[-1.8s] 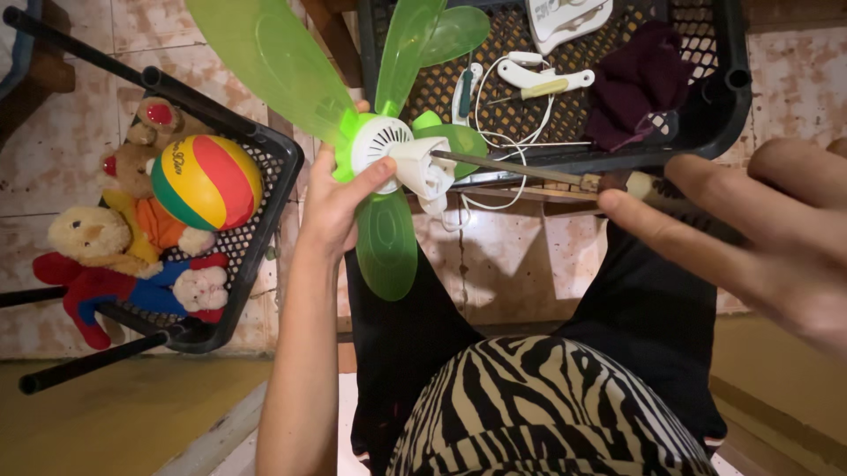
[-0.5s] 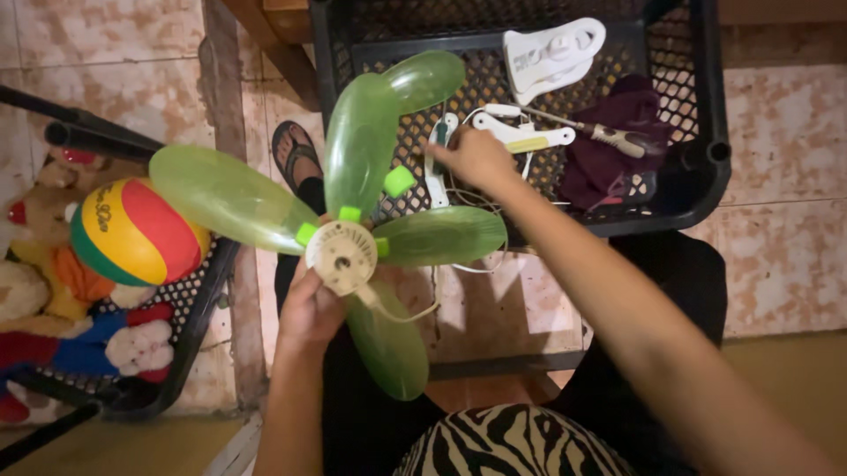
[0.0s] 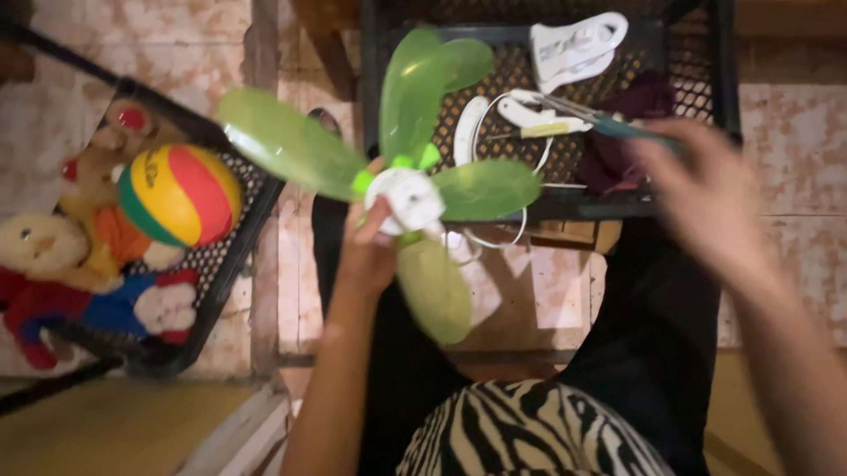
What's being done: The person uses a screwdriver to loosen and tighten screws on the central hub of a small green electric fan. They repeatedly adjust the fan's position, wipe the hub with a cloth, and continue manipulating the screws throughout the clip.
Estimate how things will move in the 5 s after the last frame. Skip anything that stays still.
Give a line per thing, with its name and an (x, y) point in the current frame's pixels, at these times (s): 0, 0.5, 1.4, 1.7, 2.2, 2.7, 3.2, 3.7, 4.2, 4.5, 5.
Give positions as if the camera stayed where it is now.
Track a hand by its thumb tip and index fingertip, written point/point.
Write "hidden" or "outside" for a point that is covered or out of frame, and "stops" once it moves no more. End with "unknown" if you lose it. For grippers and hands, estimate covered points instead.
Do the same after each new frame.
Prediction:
small fan with green blades: (401, 200) (435, 197) (432, 198) (431, 199) (401, 183) (408, 188) (421, 199) (422, 199) (440, 197) (446, 191) (450, 190)
teal-handled screwdriver: (609, 126) (656, 275) (656, 266) (653, 269) (622, 225) (612, 223) (592, 233) (598, 223) (618, 212) (593, 191) (601, 174)
left hand: (382, 193)/(384, 158) (437, 211)/(405, 132) (439, 214)/(398, 127) (441, 215)/(397, 128) (426, 206)/(366, 115) (424, 202)/(383, 120) (432, 206)/(405, 139) (430, 200)/(407, 142) (453, 196)/(423, 142) (444, 180)/(427, 142) (449, 180)/(426, 143)
right hand: (648, 156)/(657, 141) (720, 334)/(750, 290) (718, 316)/(745, 278) (720, 311)/(746, 264) (676, 260)/(657, 237) (653, 270)/(639, 207) (683, 252)/(614, 212) (637, 232)/(620, 190) (643, 216)/(664, 175) (611, 222)/(628, 153) (612, 204)/(626, 132)

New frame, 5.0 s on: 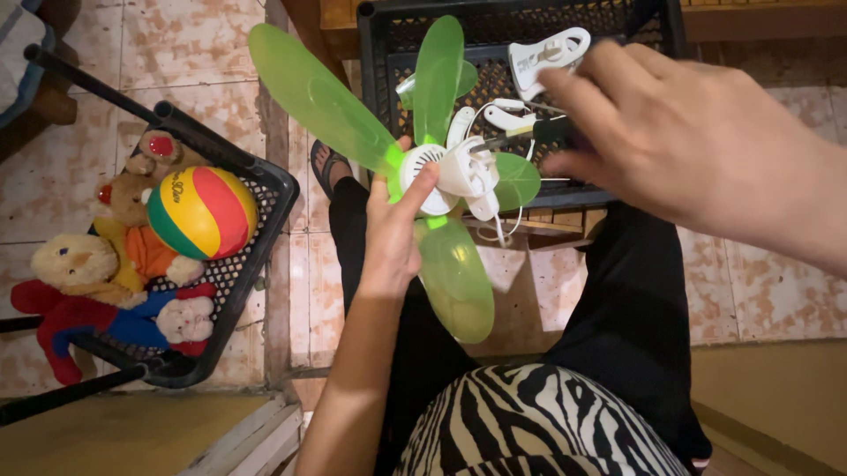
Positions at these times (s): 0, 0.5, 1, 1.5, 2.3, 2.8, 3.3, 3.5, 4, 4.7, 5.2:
small fan with green blades: (433, 177) (438, 177) (439, 177) (442, 175) (455, 178) (458, 176) (449, 203) (455, 207) (462, 189) (462, 185) (467, 166)
teal-handled screwdriver: (547, 131) (552, 121) (551, 123) (556, 125) (502, 134) (497, 128) outside outside outside outside (717, 193)
left hand: (430, 166)/(409, 138) (435, 169)/(416, 140) (436, 168)/(419, 140) (435, 166)/(423, 139) (440, 173)/(440, 144) (443, 164)/(446, 139) (433, 185)/(452, 175) (436, 197)/(450, 176) (444, 181)/(462, 164) (451, 178)/(451, 160) (446, 164)/(441, 122)
right hand: (566, 163)/(568, 98) (577, 138)/(599, 106) (599, 133)/(595, 106) (592, 136)/(575, 98) (504, 159)/(503, 133) (497, 138)/(494, 114) outside outside outside (656, 3)/outside (742, 224)/(729, 171)

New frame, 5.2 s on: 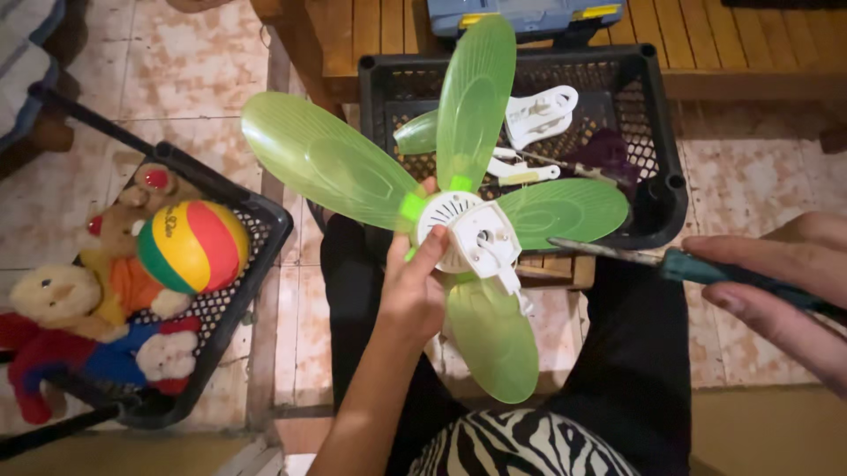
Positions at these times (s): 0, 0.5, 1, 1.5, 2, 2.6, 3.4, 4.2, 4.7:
teal-handled screwdriver: (688, 267) (651, 289) (648, 278) (607, 258) (593, 236) (604, 234) (599, 237) (671, 194) (533, 231)
left hand: (438, 229)/(436, 187) (438, 239)/(431, 188) (442, 239)/(423, 187) (451, 241)/(418, 189) (447, 238)/(424, 198) (444, 234)/(425, 196) (445, 234)/(431, 197) (439, 229)/(435, 197) (455, 241)/(436, 199)
right hand: (711, 299)/(698, 247) (678, 323)/(668, 269) (661, 309)/(654, 255) (640, 292)/(606, 241) (623, 269)/(664, 240) (651, 268)/(595, 207) (625, 284)/(605, 202) (632, 251)/(633, 200) (536, 248)/(536, 222)

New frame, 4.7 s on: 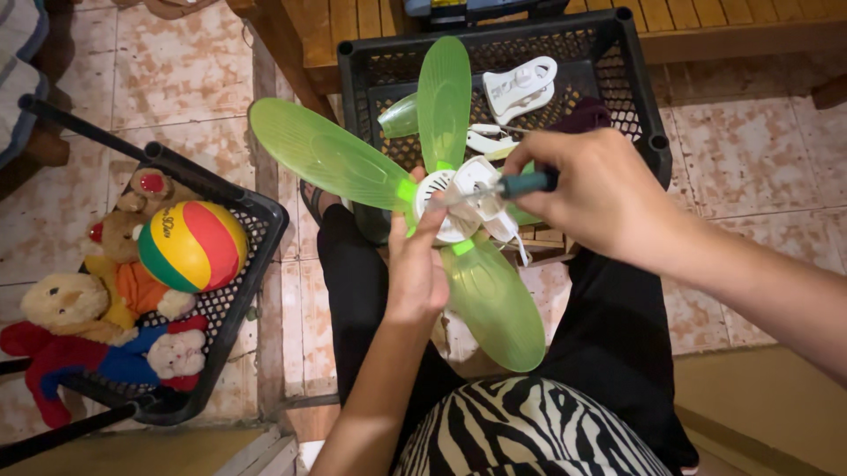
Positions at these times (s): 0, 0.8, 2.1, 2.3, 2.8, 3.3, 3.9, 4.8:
teal-handled screwdriver: (513, 185) (618, 182) (504, 202) (493, 208) (585, 153) (599, 195) (600, 192) (594, 190)
left hand: (439, 204)/(420, 168) (428, 196)/(416, 164) (435, 204)/(416, 171) (431, 203)/(409, 174) (419, 195)/(407, 168) (426, 196)/(404, 164) (430, 197)/(408, 163) (423, 197)/(409, 166)
right hand: (518, 201)/(516, 176) (643, 193)/(633, 175) (512, 205)/(504, 183) (515, 211)/(500, 185) (599, 178)/(609, 151) (619, 215)/(635, 187) (616, 211)/(625, 186) (624, 205)/(628, 176)

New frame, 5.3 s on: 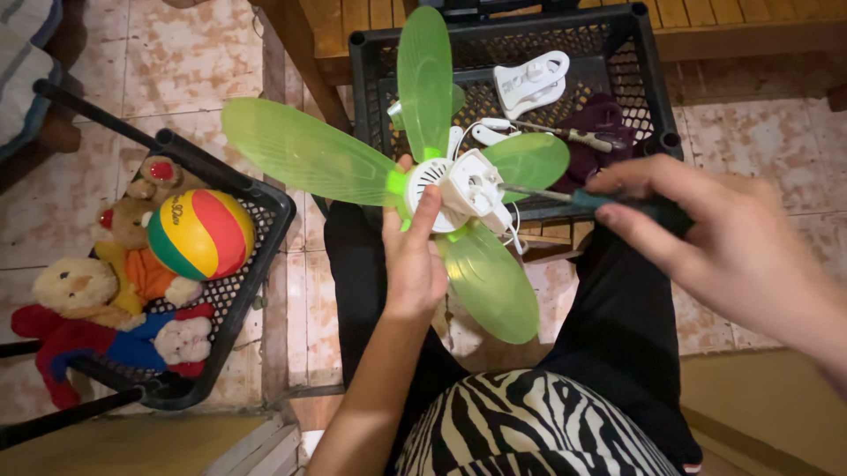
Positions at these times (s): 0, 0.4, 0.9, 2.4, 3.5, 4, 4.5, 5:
small fan with green blades: (442, 193) (443, 192) (443, 191) (450, 185) (525, 198) (529, 188) (536, 179) (540, 178)
teal-handled screwdriver: (590, 201) (604, 190) (589, 177) (569, 163) (605, 216) (595, 220) (600, 223) (604, 228)
left hand: (428, 192)/(410, 163) (433, 191)/(410, 155) (434, 187)/(411, 155) (429, 192)/(419, 166) (463, 224)/(440, 205) (543, 197)/(533, 191) (539, 189)/(526, 185) (524, 191)/(515, 183)
right hand: (613, 220)/(603, 188) (625, 195)/(621, 178) (621, 199)/(619, 181) (528, 162)/(516, 155) (574, 207)/(527, 206) (568, 205)/(539, 196) (573, 199)/(547, 187) (576, 204)/(562, 190)

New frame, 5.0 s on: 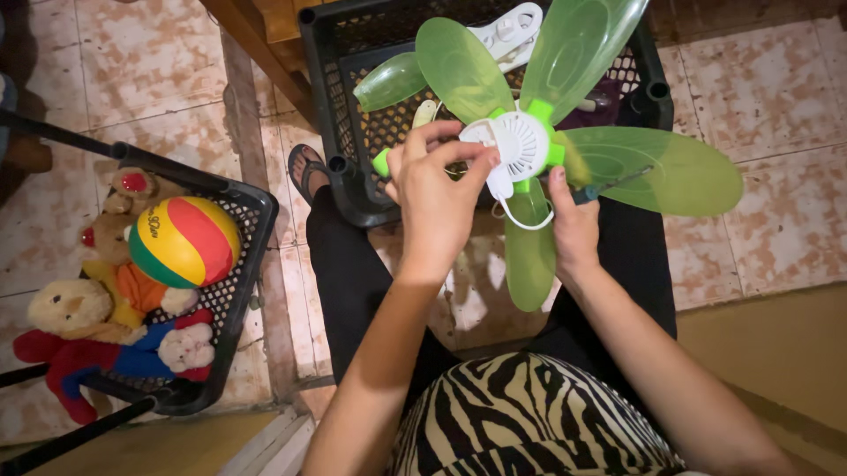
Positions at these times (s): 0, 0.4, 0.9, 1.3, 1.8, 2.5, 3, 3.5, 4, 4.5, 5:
small fan with green blades: (515, 145) (518, 150) (510, 158) (483, 190) (463, 182) (468, 192) (468, 199) stops
teal-handled screwdriver: (590, 192) (594, 195) (586, 186) (555, 178) (713, 80) (651, 126) (552, 101) (545, 103) (527, 106) (532, 106) (530, 100)
left hand: (496, 164)/(485, 156) (497, 160)/(486, 154) (499, 187)/(469, 125) (507, 231)/(491, 157) (510, 205)/(468, 148) (516, 209)/(476, 156) (512, 207)/(473, 161) stops
right hand: (558, 169)/(544, 153) (560, 172)/(552, 154) (554, 179)/(518, 190) (532, 189)/(508, 186) (703, 121)/(738, 75) (731, 96)/(694, 114) (570, 55)/(570, 66) (556, 57)/(560, 71) (536, 95)/(548, 30) (542, 102)/(559, 33) (521, 98)/(537, 55)

